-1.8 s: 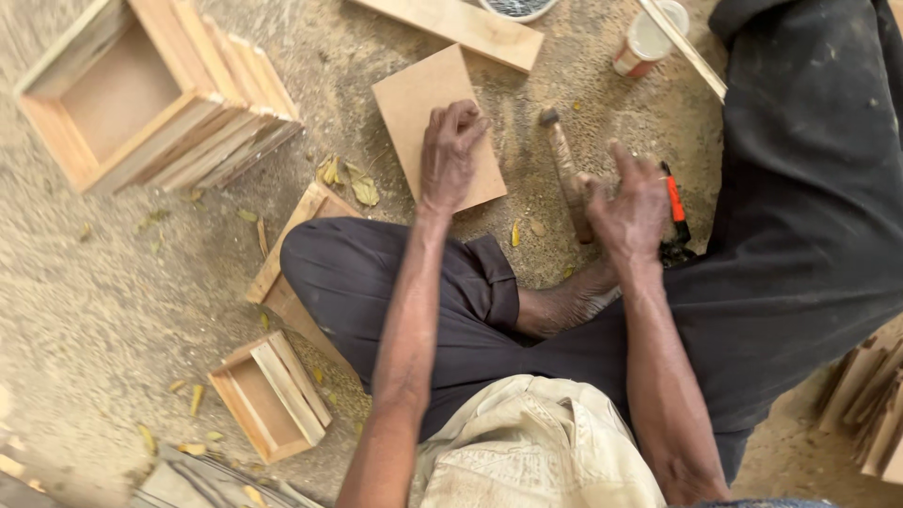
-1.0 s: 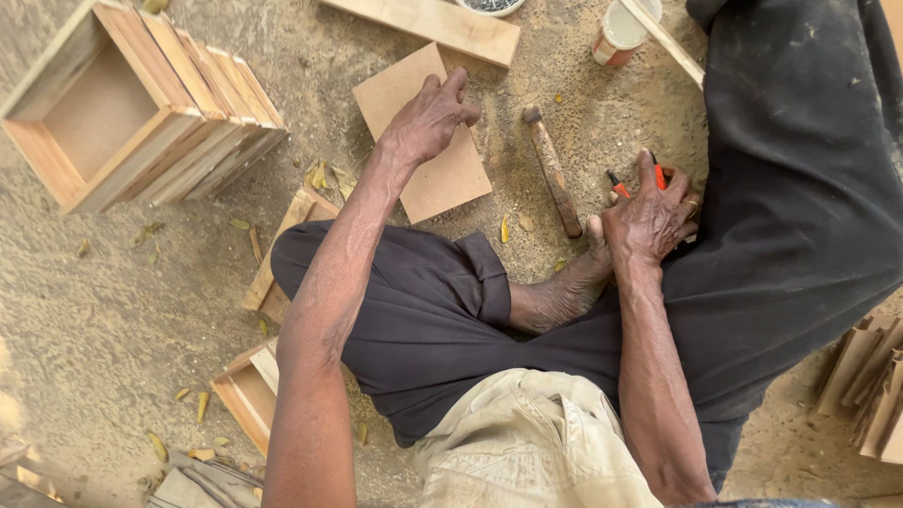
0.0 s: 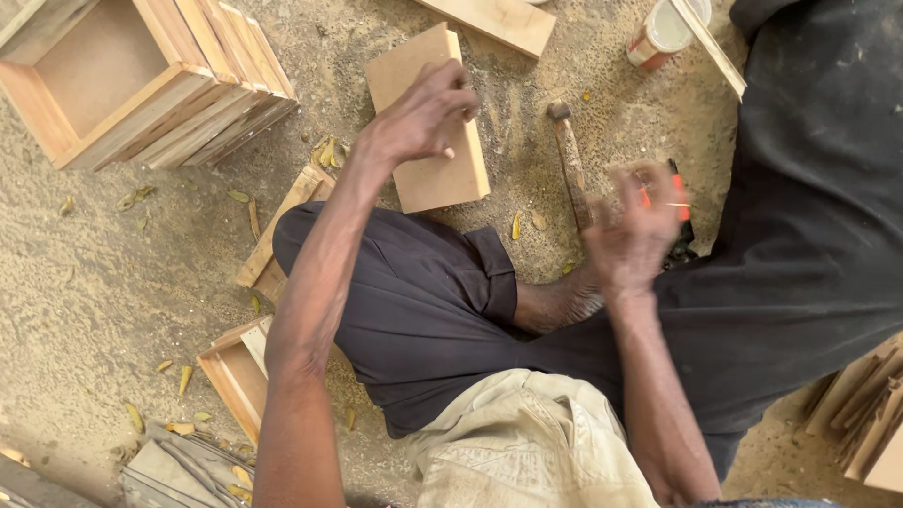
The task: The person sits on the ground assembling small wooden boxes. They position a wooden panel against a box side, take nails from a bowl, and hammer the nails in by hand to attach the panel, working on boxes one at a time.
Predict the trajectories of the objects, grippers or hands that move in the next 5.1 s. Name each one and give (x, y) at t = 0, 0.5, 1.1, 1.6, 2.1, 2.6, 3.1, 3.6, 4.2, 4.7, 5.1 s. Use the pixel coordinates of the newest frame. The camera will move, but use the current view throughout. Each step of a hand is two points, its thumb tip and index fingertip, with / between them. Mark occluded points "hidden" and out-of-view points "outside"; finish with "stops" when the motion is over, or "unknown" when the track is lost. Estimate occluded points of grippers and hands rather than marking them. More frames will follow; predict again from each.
wooden box with brown panel: (427, 120) (394, 122) (432, 121) (435, 120) (436, 121) (436, 121) (436, 121) (436, 121) (440, 125) stops
orange-handled pincers: (672, 219) (672, 219) (672, 219) (678, 199) (676, 185) (482, 89) (478, 108) (487, 106) (450, 113) (471, 93) (474, 104)
left hand: (445, 149)/(463, 121) (409, 155)/(399, 89) (476, 147)/(478, 79) (478, 139)/(472, 86) (509, 129)/(515, 95) (491, 97)/(494, 85) (487, 108)/(485, 93) (492, 113)/(494, 101) (520, 132)/(483, 92) (523, 130)/(482, 83) (507, 125)/(494, 102)
right hand: (599, 203)/(614, 173) (448, 190)/(449, 156) (509, 186)/(504, 159) (680, 197)/(712, 165) (706, 169)/(709, 175) (514, 54)/(513, 56) (478, 127)/(461, 85) (456, 128)/(453, 112) (444, 88)/(458, 83) (465, 63)/(467, 63) (456, 112)/(468, 97)

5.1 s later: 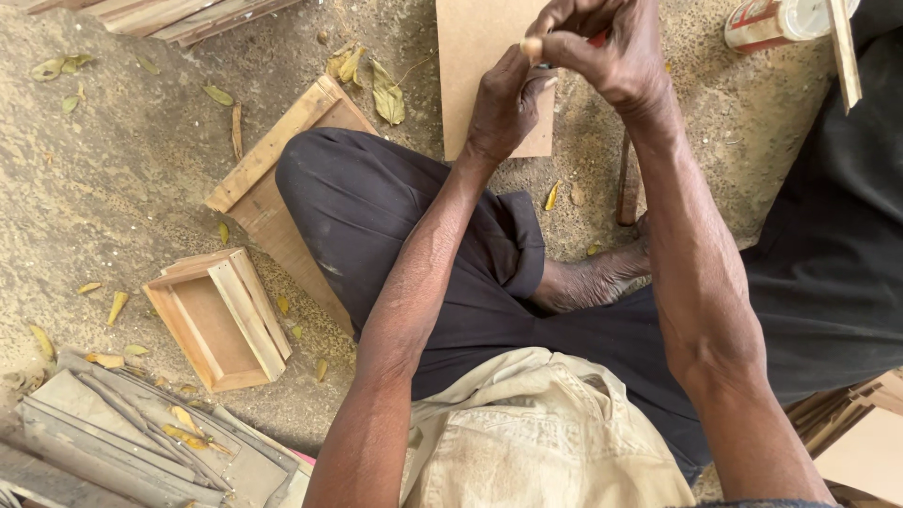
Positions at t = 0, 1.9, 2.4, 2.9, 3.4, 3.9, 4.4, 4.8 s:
orange-handled pincers: (581, 45) hidden hidden hidden (685, 173) (678, 193) stops
wooden-handled hammer: (629, 162) (629, 162) (629, 162) (629, 162) (629, 162) (629, 162) (653, 150) (628, 181)
left hand: (553, 78)/(550, 48) (555, 72)/(545, 19) (550, 68)/(536, 13) (516, 49)/(533, 25) (533, 46)/(546, 38) (515, 45)/(538, 21) (507, 61)/(508, 50) (487, 63)/(484, 58)

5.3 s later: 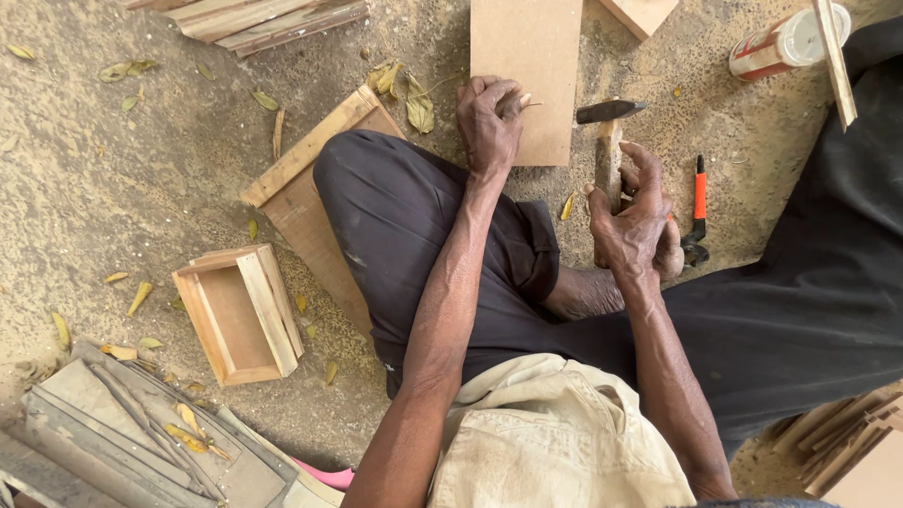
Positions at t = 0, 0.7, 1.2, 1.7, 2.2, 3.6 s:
wooden-handled hammer: (608, 172) (600, 173) (598, 172) (592, 174) (574, 170) (561, 173)
right hand: (596, 188)/(627, 145) (588, 191)/(613, 151) (585, 190)/(613, 153) (579, 191)/(605, 155) (579, 188)/(599, 133) (579, 178)/(578, 127)

